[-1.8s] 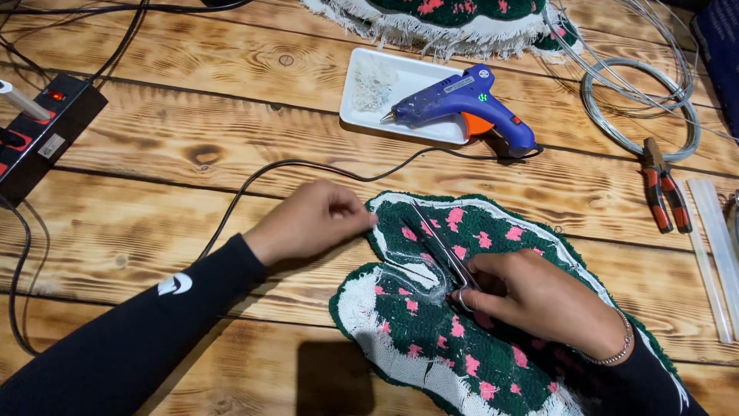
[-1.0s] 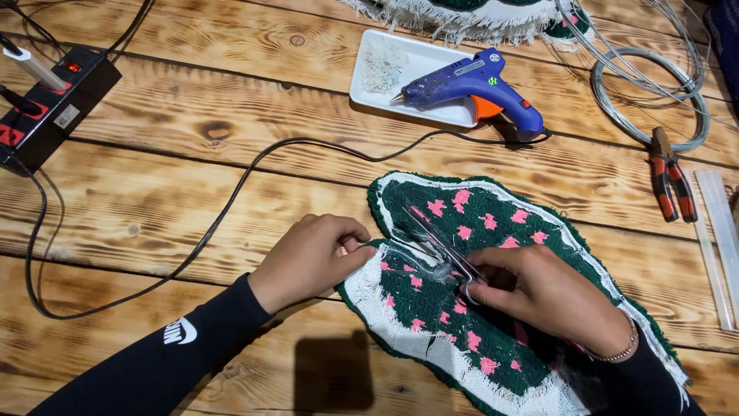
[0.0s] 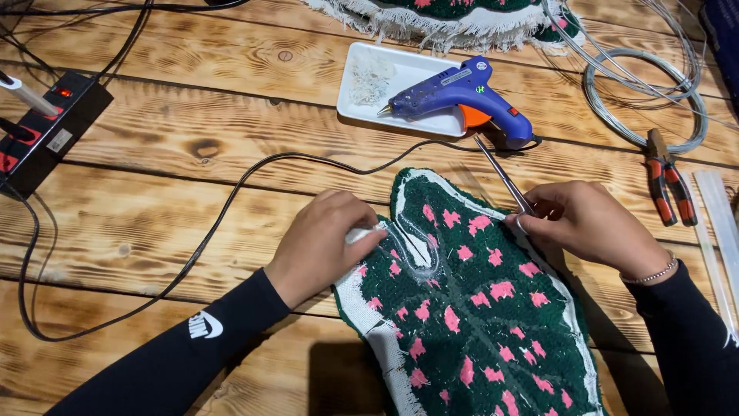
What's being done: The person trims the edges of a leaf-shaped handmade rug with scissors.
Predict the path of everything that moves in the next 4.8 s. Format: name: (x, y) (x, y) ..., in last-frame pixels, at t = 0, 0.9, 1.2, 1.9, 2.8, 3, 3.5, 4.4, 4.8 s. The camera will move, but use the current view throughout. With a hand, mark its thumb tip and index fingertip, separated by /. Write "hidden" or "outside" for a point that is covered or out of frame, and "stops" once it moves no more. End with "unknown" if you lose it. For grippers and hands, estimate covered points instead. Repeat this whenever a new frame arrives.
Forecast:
metal scissors: (508, 183) (429, 243) (429, 241) (427, 242) (425, 242) stops
right hand: (510, 221)/(527, 220) (470, 271)/(460, 243) (465, 270)/(467, 249) (469, 270)/(467, 252) (465, 274)/(466, 258) (465, 273)/(470, 258) (475, 269)/(471, 254) (462, 271)/(466, 253) (459, 267)/(463, 252)

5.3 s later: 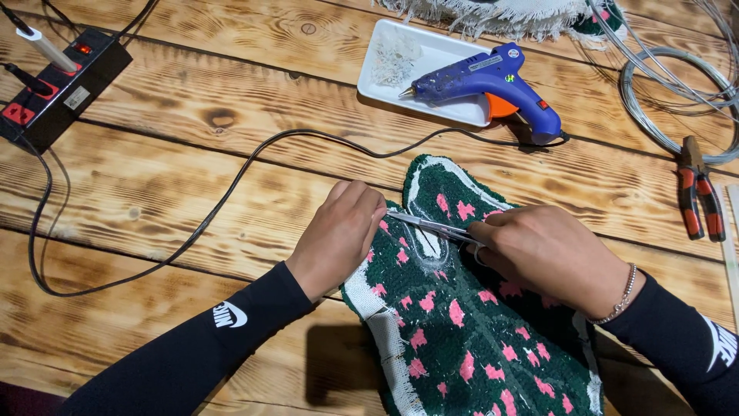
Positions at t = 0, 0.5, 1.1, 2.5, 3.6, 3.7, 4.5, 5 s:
metal scissors: (440, 229) (437, 226) (435, 226) (433, 224) (431, 217) (432, 216) (433, 208) (449, 195)
left hand: (384, 214)/(379, 208) (382, 205)/(373, 205) (383, 202)/(370, 204) (381, 220)/(365, 215) (373, 199)/(364, 202) (375, 200)/(366, 203) (379, 200)/(370, 202) (375, 209)/(367, 205)
right hand: (480, 257)/(481, 241) (476, 252)/(477, 239) (467, 256)/(475, 243) (465, 249)/(460, 230) (465, 239)/(474, 228) (462, 237)/(474, 232) (476, 224)/(459, 205) (487, 217)/(478, 200)

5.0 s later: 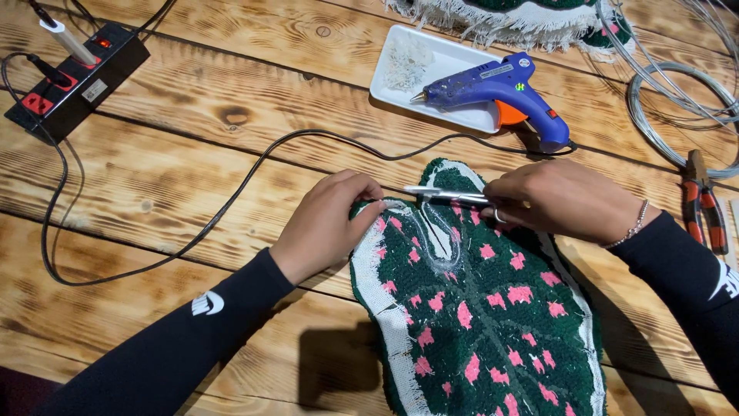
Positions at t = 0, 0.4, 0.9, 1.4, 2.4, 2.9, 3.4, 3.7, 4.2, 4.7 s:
metal scissors: (456, 196) (492, 160) (572, 182) (584, 221) (550, 205) stops
green leaf-shaped rug with pink spots: (480, 314) (488, 309) (479, 294) (468, 285) (467, 289) stops
left hand: (383, 207)/(375, 203) (391, 231)/(385, 188) (448, 174)/(454, 148) (498, 177)/(515, 155) (517, 164)/(513, 161) (516, 163)/(514, 159) (517, 163)/(515, 159) (515, 164)/(516, 159) (509, 163)/(508, 156) (509, 162)/(509, 155)
right hand: (493, 219)/(484, 202) (503, 198)/(506, 182) (563, 218)/(564, 223) (582, 260)/(581, 254) (569, 242)/(582, 238) (573, 240)/(578, 229) stops

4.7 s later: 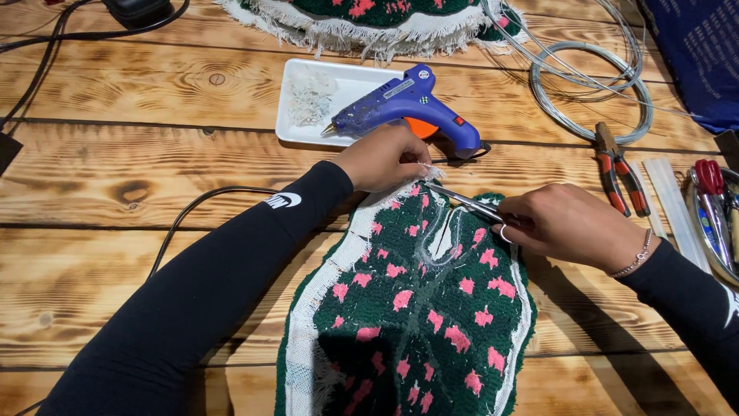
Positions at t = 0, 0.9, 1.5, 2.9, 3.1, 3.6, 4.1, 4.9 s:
left hand: (425, 174)/(424, 166) (409, 201)/(409, 193) (419, 175)/(415, 171) stops
right hand: (498, 235)/(504, 220) (498, 231)/(500, 212) (494, 230)/(498, 214) (502, 231)/(499, 210) (498, 231)/(497, 209) (502, 226)/(508, 211) (501, 222)/(505, 208) (499, 217)/(509, 200)

